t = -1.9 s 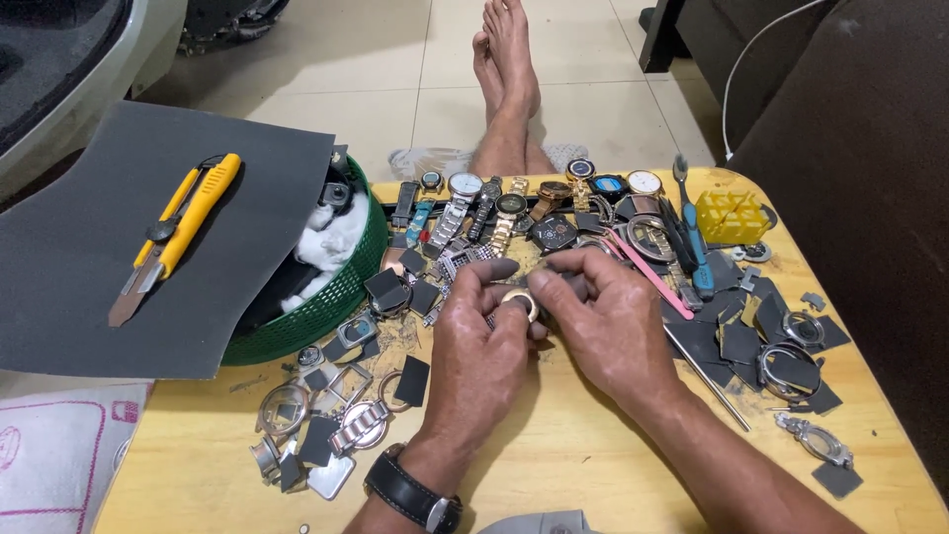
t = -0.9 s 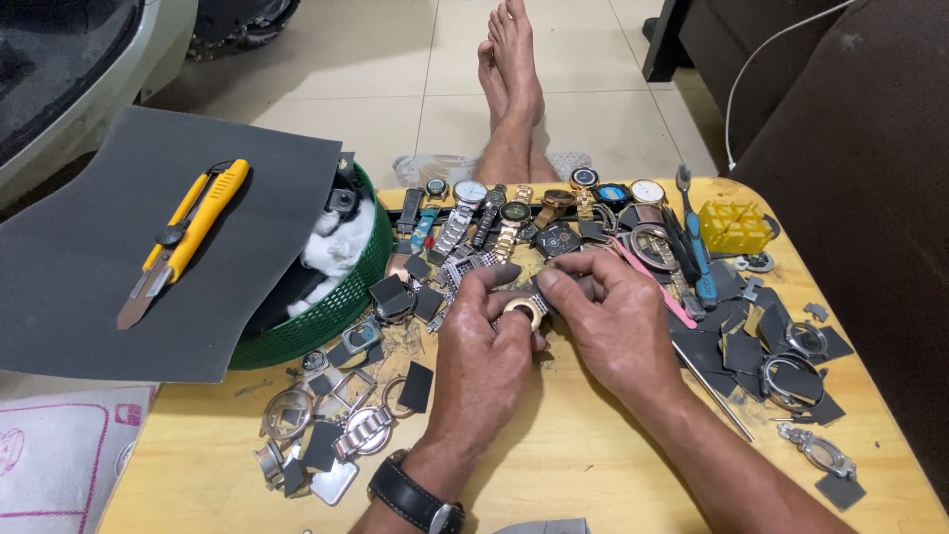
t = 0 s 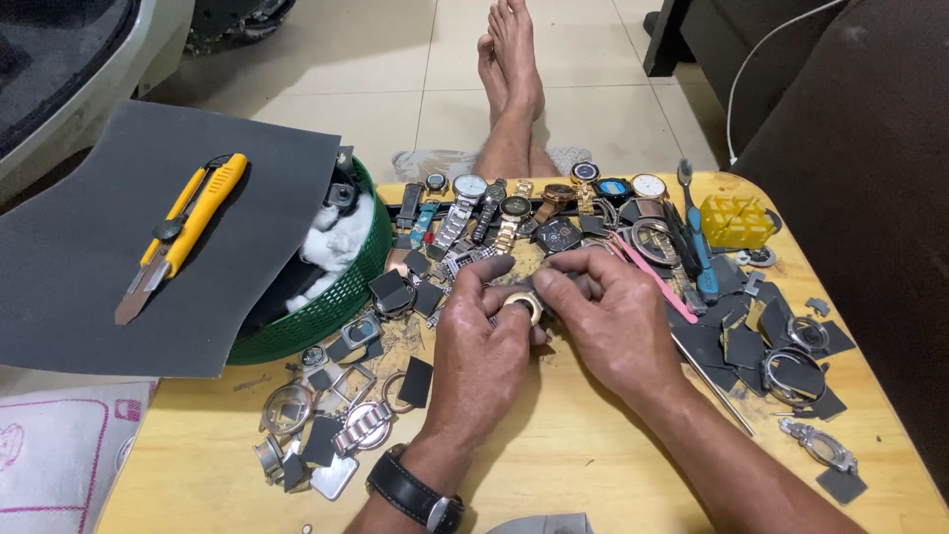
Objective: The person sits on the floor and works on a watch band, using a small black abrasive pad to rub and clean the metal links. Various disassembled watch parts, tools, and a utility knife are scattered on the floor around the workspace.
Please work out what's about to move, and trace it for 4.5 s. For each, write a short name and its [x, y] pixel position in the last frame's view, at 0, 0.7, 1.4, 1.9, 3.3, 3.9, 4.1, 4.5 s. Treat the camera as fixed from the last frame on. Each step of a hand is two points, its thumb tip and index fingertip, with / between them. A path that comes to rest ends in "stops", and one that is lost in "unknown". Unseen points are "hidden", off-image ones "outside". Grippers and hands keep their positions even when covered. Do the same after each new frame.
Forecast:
small black abrasive pad: [540, 295] [539, 288] [536, 304] [536, 303] [546, 292] [549, 290] [544, 296] [555, 281]
right hand: [544, 286]/[546, 270] [540, 269]/[547, 262] [532, 281]/[536, 273] [538, 276]/[542, 269] [550, 269]/[555, 259] [551, 267]/[558, 257] [547, 275]/[559, 265] [564, 254]/[574, 250]

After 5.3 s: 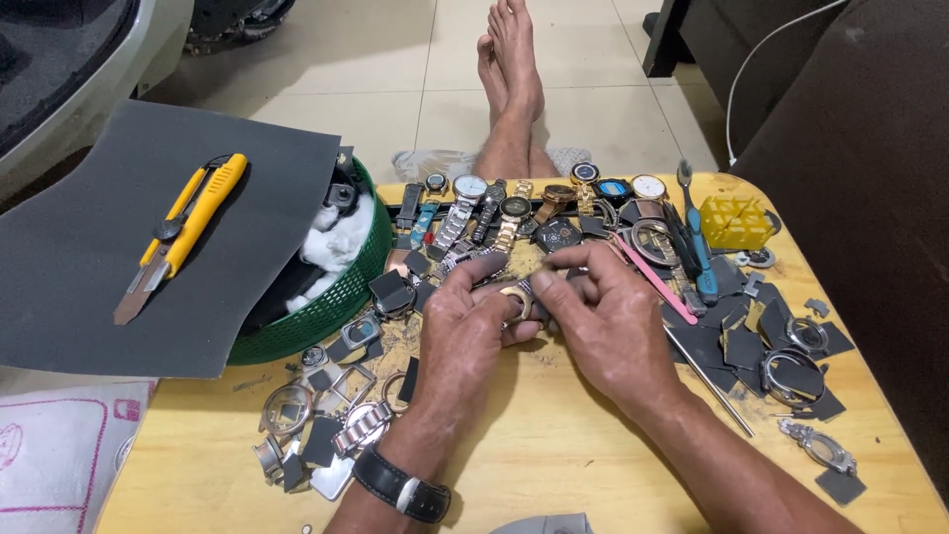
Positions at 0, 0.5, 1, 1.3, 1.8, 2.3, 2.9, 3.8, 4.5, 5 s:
left hand: [507, 316]/[500, 265] [516, 313]/[520, 264] [519, 304]/[524, 275] [524, 299]/[532, 274] [510, 302]/[526, 272] [511, 305]/[521, 274] [509, 304]/[517, 270] [508, 300]/[509, 268] stops

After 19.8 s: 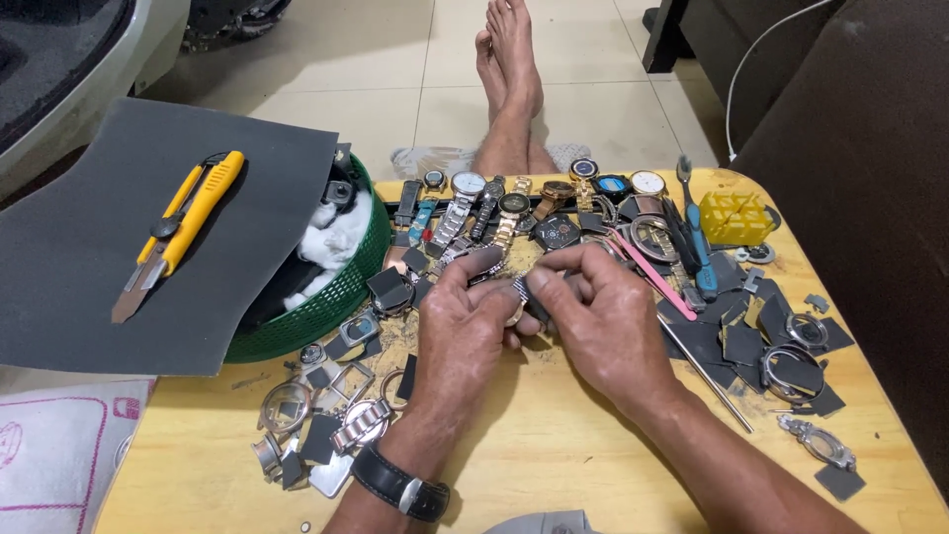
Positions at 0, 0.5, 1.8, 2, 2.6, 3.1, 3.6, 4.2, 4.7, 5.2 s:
left hand: [507, 299]/[497, 259] [507, 297]/[495, 260] [514, 310]/[508, 257] [511, 303]/[505, 256] [507, 299]/[501, 260] [502, 294]/[498, 262] [507, 295]/[503, 257] [516, 304]/[518, 259] stops

